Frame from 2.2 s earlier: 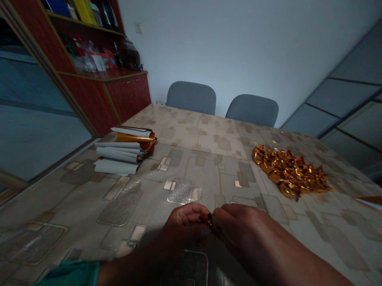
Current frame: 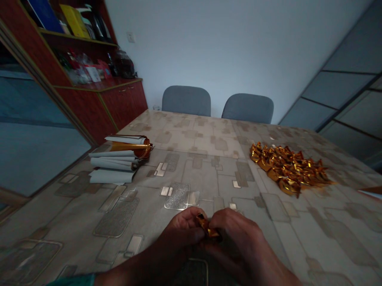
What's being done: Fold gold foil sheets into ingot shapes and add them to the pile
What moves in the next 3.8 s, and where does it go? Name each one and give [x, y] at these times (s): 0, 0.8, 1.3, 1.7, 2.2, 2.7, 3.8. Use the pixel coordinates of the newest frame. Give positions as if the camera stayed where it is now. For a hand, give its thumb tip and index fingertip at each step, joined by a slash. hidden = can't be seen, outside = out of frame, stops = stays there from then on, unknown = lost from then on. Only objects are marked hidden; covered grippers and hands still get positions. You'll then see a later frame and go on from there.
folded gold foil ingot: [209, 228] [210, 218] [242, 178] [266, 165] [261, 167] [261, 165] hidden
left hand: [204, 232]/[204, 223] [207, 227]/[204, 208] [202, 215]/[200, 200] [200, 216]/[199, 202] [199, 215]/[199, 202] [198, 213]/[198, 201] [196, 204]/[199, 203]
right hand: [207, 245]/[209, 243] [213, 225]/[212, 224] [247, 182]/[245, 184] [265, 167]/[266, 168] [263, 172]/[265, 171] [262, 167]/[264, 168] [254, 169]/[253, 172]

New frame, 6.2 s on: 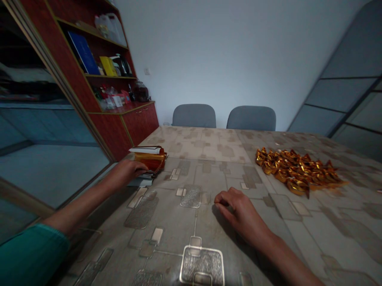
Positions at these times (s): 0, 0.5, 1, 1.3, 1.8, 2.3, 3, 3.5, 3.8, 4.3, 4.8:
gold foil sheet with white back: [149, 163] [156, 159] [211, 202] [218, 189] [222, 225] [224, 228] [225, 224] [225, 222] stops
left hand: [147, 170]/[148, 174] [152, 166]/[152, 166] [224, 240]/[217, 236] [218, 232]/[222, 223] [206, 223]/[209, 216] [210, 229]/[210, 238] [208, 225]/[213, 225] [211, 228]/[220, 215] [219, 279]/[232, 232] [213, 260]/[234, 231] [206, 253]/[232, 230]
right hand: [219, 203]/[218, 211] [217, 205]/[215, 209] [218, 199]/[213, 188] [235, 184]/[228, 182] [245, 250]/[224, 242] [247, 229]/[231, 232] [239, 229]/[243, 241] [239, 222]/[241, 224] [238, 218]/[242, 225] [240, 216]/[244, 224] [240, 214]/[243, 220]

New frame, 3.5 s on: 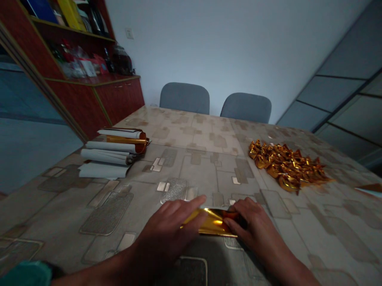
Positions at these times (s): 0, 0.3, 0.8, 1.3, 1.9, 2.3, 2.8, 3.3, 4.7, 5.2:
gold foil sheet with white back: [212, 222] [211, 222] [211, 222] [211, 220] [212, 220] [213, 221] [213, 219] [210, 220] [212, 211] [212, 210]
left hand: [196, 231]/[208, 216] outside/[221, 237] [196, 270]/[224, 238] [188, 261]/[221, 237] outside/[220, 235] outside/[221, 237] outside/[211, 234] [169, 267]/[192, 236] [187, 231]/[189, 227] [182, 224]/[189, 224]
right hand: [227, 219]/[229, 222] [227, 216]/[230, 223] [228, 213]/[232, 222] [229, 211]/[231, 218] [228, 218]/[222, 211] [221, 268]/[212, 237] [227, 264]/[219, 237] [239, 267]/[229, 240] [195, 232]/[196, 230] [196, 227]/[198, 225]

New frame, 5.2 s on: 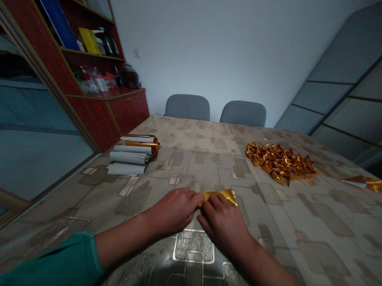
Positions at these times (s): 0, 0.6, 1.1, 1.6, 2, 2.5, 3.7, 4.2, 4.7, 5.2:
gold foil sheet with white back: [215, 198] [215, 210] [213, 211] [214, 210] [217, 206] [215, 211] [211, 206] [209, 202] [204, 202] [203, 200]
left hand: [192, 209]/[197, 209] [193, 216]/[192, 220] [195, 215]/[190, 215] [193, 213]/[188, 214] [199, 227]/[209, 226] unknown
right hand: [202, 213]/[204, 211] [209, 228]/[209, 231] [212, 218]/[214, 227] [214, 218]/[213, 225] [212, 216]/[211, 221] [215, 222]/[212, 220] [219, 210]/[213, 208] [212, 211]/[209, 212] [203, 202]/[200, 201] [202, 204]/[196, 193]

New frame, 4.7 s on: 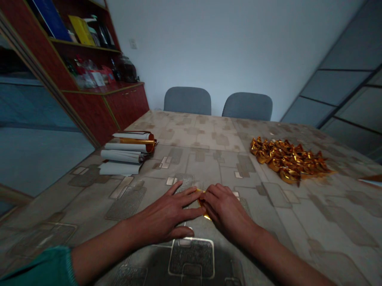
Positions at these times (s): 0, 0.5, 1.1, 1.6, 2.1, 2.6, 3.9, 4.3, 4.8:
gold foil sheet with white back: [204, 204] [203, 202] [206, 206] [214, 212] [216, 207] [216, 204] [213, 205] [215, 218] [206, 224]
left hand: [193, 236]/[209, 213] [193, 235]/[209, 211] [191, 236]/[210, 214] [196, 233]/[209, 214] [207, 220]/[207, 213] [205, 201]/[214, 188] [197, 191]/[203, 199] [207, 199]/[212, 201] [208, 216]/[208, 215]
right hand: [203, 204]/[200, 203] [202, 206]/[195, 194] [211, 213]/[203, 218] [225, 213]/[217, 202] [226, 211]/[227, 207] [219, 210]/[212, 191] [227, 201]/[216, 184] [224, 218]/[213, 221] [212, 242]/[202, 243]

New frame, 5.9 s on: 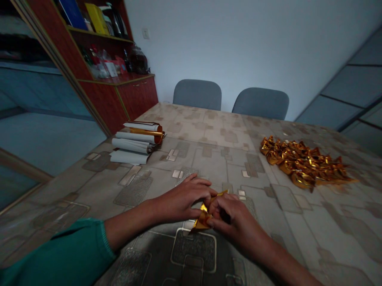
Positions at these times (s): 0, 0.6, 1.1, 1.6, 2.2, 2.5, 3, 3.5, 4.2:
gold foil sheet with white back: [206, 213] [206, 210] [205, 211] [206, 210] [210, 207] [210, 206] [210, 206] [214, 203] [214, 210]
left hand: [207, 216]/[213, 208] [185, 255]/[207, 244] [188, 255]/[207, 239] [199, 253]/[208, 236] [199, 268]/[211, 227] [196, 261]/[209, 222] [185, 249]/[195, 221] [200, 222]/[211, 212] [206, 213]/[217, 203]
right hand: [209, 220]/[212, 220] [203, 218]/[211, 224] [206, 216]/[212, 223] [206, 219]/[211, 225] [220, 227]/[212, 228] [218, 234]/[208, 225] [218, 237]/[208, 226] [217, 240]/[206, 224] [216, 215]/[213, 200]

